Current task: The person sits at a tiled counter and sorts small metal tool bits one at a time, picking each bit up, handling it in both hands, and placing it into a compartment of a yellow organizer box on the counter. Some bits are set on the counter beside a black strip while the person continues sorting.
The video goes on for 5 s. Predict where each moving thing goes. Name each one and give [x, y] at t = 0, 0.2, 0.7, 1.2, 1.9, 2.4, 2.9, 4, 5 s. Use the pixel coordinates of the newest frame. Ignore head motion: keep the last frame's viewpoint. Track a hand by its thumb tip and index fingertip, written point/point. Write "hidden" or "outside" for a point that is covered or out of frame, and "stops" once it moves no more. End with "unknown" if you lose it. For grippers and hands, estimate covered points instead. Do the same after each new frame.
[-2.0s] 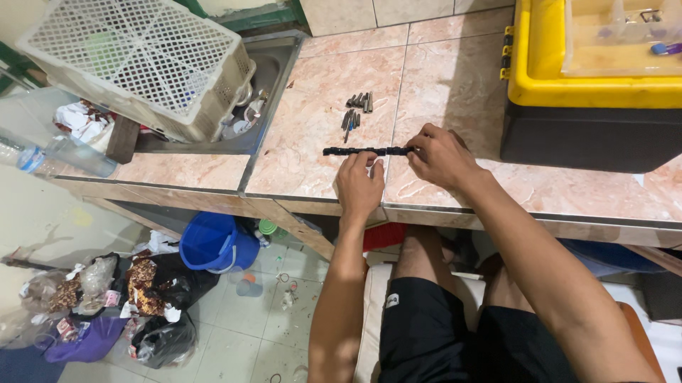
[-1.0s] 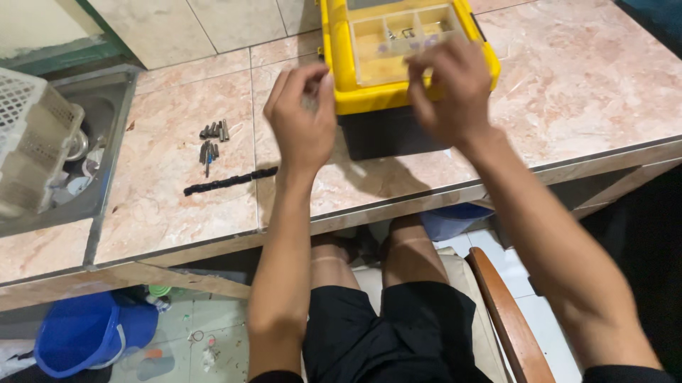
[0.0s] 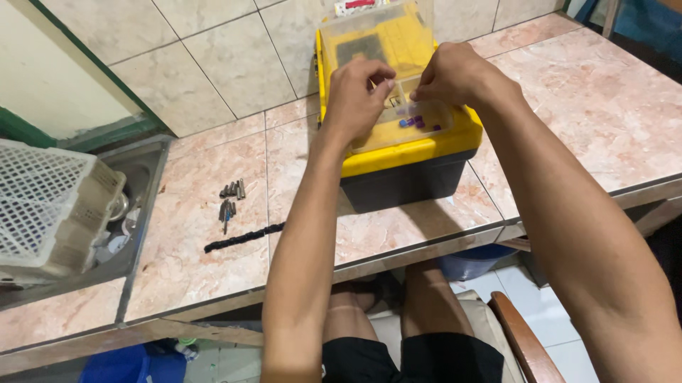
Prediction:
left hand: [393, 79]/[392, 72] [385, 79]/[382, 74] [381, 77]/[378, 73] [345, 127]/[345, 123] [323, 231]/[327, 230] [325, 234]/[328, 230] [330, 239]/[328, 231] stops
right hand: [418, 98]/[423, 86] [418, 105]/[426, 81] [422, 103]/[434, 81] [392, 125]/[396, 124] [330, 227]/[331, 231] [335, 239]/[334, 232] [334, 234]/[334, 236] [333, 237]/[333, 236] [333, 240]/[331, 236]

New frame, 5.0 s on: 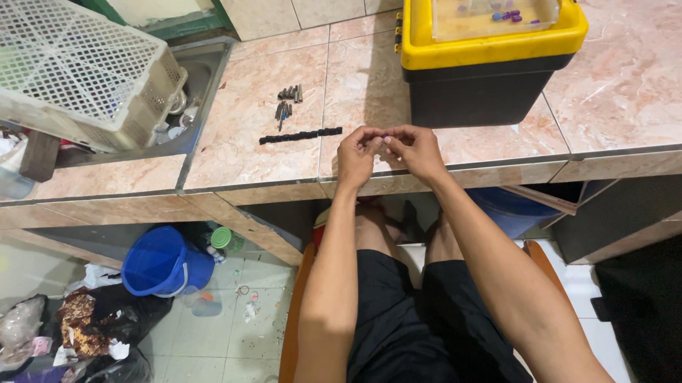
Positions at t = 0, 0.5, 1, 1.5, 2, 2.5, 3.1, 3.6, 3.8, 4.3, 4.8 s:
small purple cap-shaped bit: [383, 138] [382, 136] [320, 144] [261, 151] stops
left hand: [381, 138]/[382, 132] [378, 134]/[382, 133] [301, 142]/[297, 138] [257, 149]/[251, 148] [250, 150]/[248, 146] [259, 148]/[250, 145] [251, 140]/[248, 142] [425, 5]/outside outside [489, 3]/outside [496, 19]/[487, 12]
right hand: [387, 140]/[385, 136] [384, 140]/[387, 138] [316, 155]/[312, 148] [269, 158]/[267, 156] [271, 151]/[270, 152] [275, 153]/[274, 153] [322, 164]/[313, 159] outside outside [504, 18]/[505, 15] [512, 4]/outside

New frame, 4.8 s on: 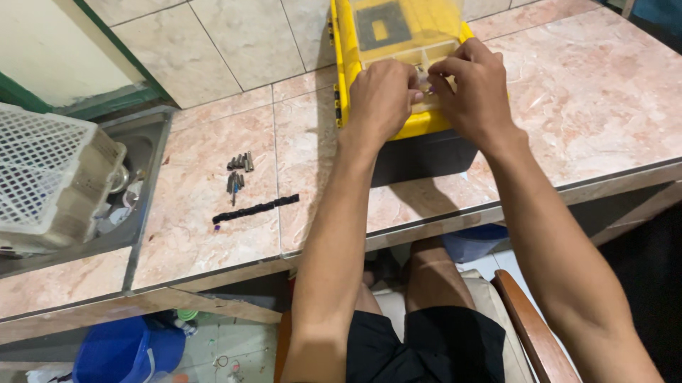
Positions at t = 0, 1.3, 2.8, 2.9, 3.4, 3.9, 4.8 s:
left hand: [420, 94]/[411, 88] [377, 196]/[380, 195] [330, 209]/[328, 203] stops
right hand: [432, 79]/[433, 70] [381, 198]/[382, 190] [334, 204]/[334, 200] [335, 205]/[335, 200] [339, 209]/[337, 205] stops

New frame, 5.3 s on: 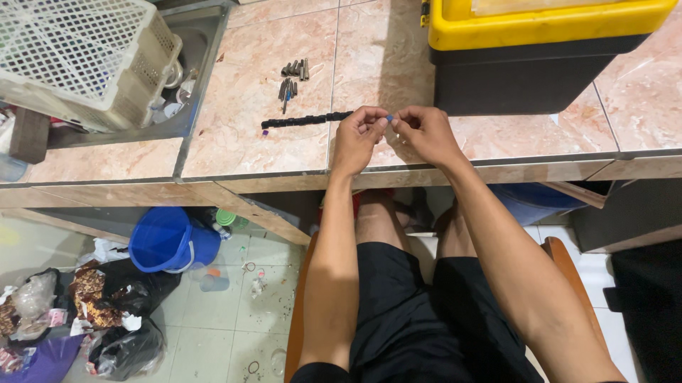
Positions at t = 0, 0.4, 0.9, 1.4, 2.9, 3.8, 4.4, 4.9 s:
small blue cap-shaped bit: [389, 118] [391, 118] [389, 120] [389, 119] [267, 139] stops
left hand: [387, 121]/[387, 116] [387, 121]/[388, 115] [390, 123]/[387, 118] [384, 121]/[388, 117] [243, 148]/[246, 138] [243, 148]/[247, 140] [243, 149]/[246, 140] [241, 150]/[237, 141]
right hand: [395, 122]/[397, 121] [396, 123]/[397, 125] [390, 121]/[395, 126] [390, 122]/[395, 121] [264, 144]/[265, 137] [264, 143]/[265, 134] [263, 142]/[264, 131] [349, 133]/[353, 130]

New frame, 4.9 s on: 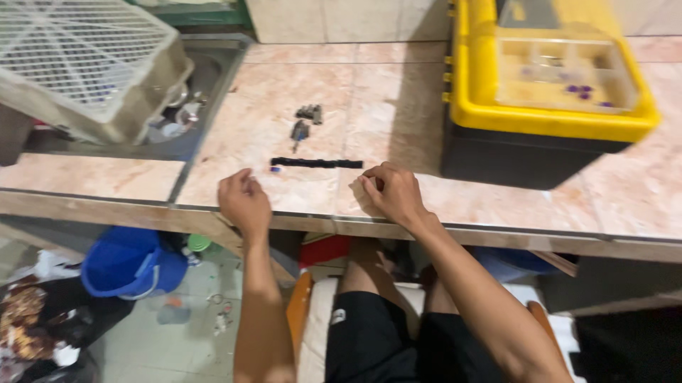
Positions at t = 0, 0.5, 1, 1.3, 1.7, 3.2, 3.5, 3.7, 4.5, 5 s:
small purple cap-shaped bit: [585, 96] [585, 96] [585, 96] [585, 96] hidden [404, 177] [405, 184] [413, 183] stops
left hand: [252, 180]/[250, 170] [410, 177]/[414, 169] [438, 173]/[441, 163] [521, 117]/[529, 107] [574, 80]/[585, 70] [402, 179]/[403, 176] [402, 185]/[401, 182] [410, 186]/[409, 181] [411, 188]/[413, 179] [412, 192]/[415, 180]
right hand: [364, 180]/[367, 177] [433, 181]/[437, 180] [469, 169]/[469, 166] [598, 94]/[605, 94] [576, 86]/[597, 90] [415, 189]/[414, 185] [411, 190]/[414, 186] [418, 191]/[420, 187] stops

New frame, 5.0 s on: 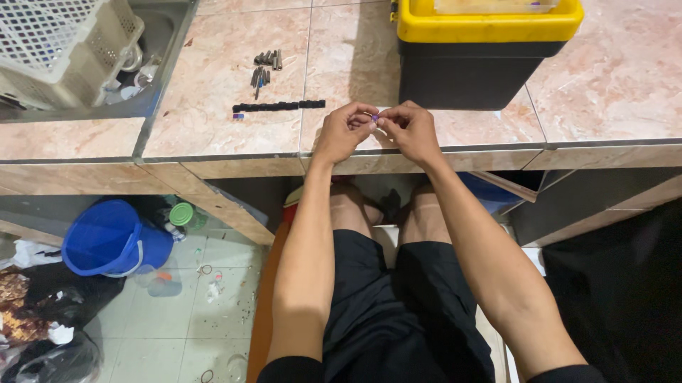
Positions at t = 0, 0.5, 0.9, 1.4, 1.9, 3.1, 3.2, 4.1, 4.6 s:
left hand: [375, 124]/[377, 112] [377, 126]/[381, 113] [375, 125]/[379, 111] [372, 120]/[380, 114] [375, 119]/[380, 118] [378, 116]/[379, 126] [377, 117]/[379, 126] [379, 117]/[380, 123] [377, 118]/[380, 118]

